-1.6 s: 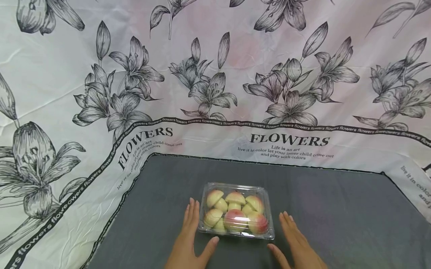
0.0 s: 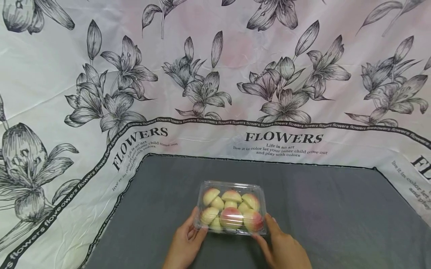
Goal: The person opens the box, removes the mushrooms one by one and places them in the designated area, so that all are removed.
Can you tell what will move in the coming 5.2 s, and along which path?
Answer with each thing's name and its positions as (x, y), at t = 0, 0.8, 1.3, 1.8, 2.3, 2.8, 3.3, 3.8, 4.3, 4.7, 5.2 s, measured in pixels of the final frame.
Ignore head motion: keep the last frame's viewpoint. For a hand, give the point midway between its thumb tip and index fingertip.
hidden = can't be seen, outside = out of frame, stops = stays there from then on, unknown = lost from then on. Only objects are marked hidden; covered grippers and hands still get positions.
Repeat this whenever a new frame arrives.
clear plastic hinged box lid: (231, 207) (231, 201) (231, 198) (231, 196) (236, 187) (234, 173) (234, 167) (233, 163) stops
right hand: (262, 224) (266, 223) (266, 220) (266, 216) (279, 201) (272, 178) (269, 162) (266, 159) (264, 160) (263, 163) (263, 167)

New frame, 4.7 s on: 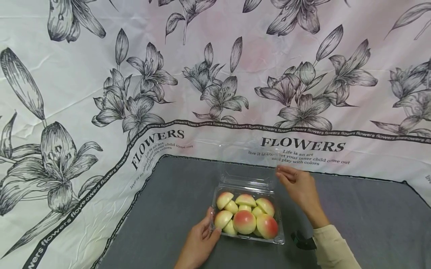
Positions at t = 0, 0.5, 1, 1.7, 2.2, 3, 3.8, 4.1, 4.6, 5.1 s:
clear plastic hinged box lid: (248, 164) (248, 165) (248, 166) (248, 169) (247, 171) (247, 177) stops
right hand: (280, 169) (279, 174) (278, 176) (278, 178) (277, 181) (277, 185) (265, 209) (266, 210) (267, 209) (269, 196)

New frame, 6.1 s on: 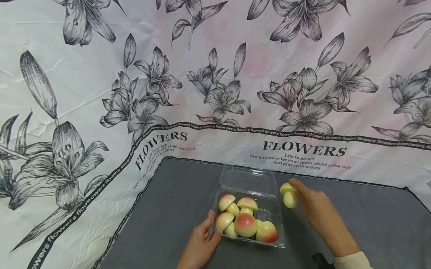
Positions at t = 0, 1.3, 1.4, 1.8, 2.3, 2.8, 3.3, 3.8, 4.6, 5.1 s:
yellow toy mushroom with red cap: (290, 194) (294, 204) stops
yellow toy mushroom with red cap: (245, 226) (245, 226) (245, 226) (245, 226) (245, 226) (245, 224) (244, 223) (245, 223) (258, 213) (280, 203)
right hand: (295, 186) (296, 195) (296, 195) (289, 195) (260, 216) (249, 225) (246, 223) (249, 217) (263, 205) (287, 195)

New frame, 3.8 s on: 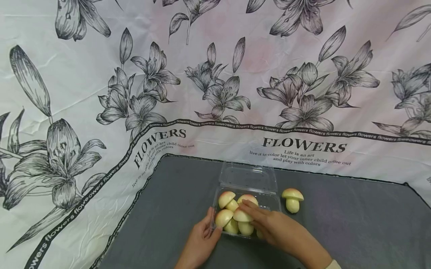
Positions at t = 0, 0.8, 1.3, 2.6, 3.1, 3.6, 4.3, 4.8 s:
yellow toy mushroom with red cap: (244, 220) (258, 211) (280, 200) (318, 198) (317, 202) stops
right hand: (249, 215) (263, 203) (286, 193) (324, 187) (322, 191) (320, 193) (319, 194) (315, 189)

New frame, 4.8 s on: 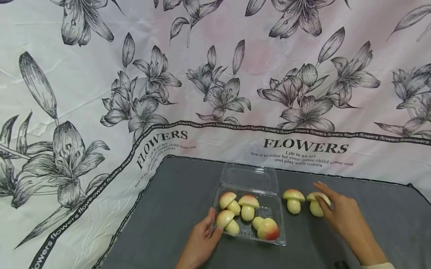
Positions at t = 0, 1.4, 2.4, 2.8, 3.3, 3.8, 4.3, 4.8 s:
yellow toy mushroom with red cap: (266, 228) (262, 226) (263, 225) (264, 220) (268, 212) (275, 204) (289, 200) (308, 199)
right hand: (316, 189) (261, 228) (265, 216) (270, 216) (275, 210) (283, 200) (295, 196) (315, 194)

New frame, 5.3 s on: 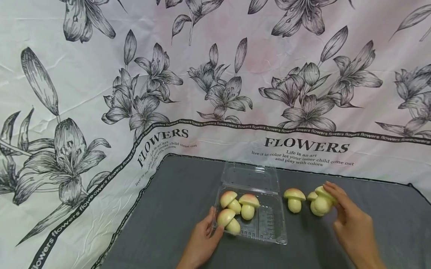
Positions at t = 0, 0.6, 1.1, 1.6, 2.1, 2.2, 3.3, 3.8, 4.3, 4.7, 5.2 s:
yellow toy mushroom with red cap: (325, 200) (340, 202) (345, 206) (345, 208) (344, 209) stops
right hand: (332, 195) (348, 198) (352, 200) (352, 205) (348, 206) (348, 205) (319, 189) (267, 188) (255, 197) (252, 201) (251, 203)

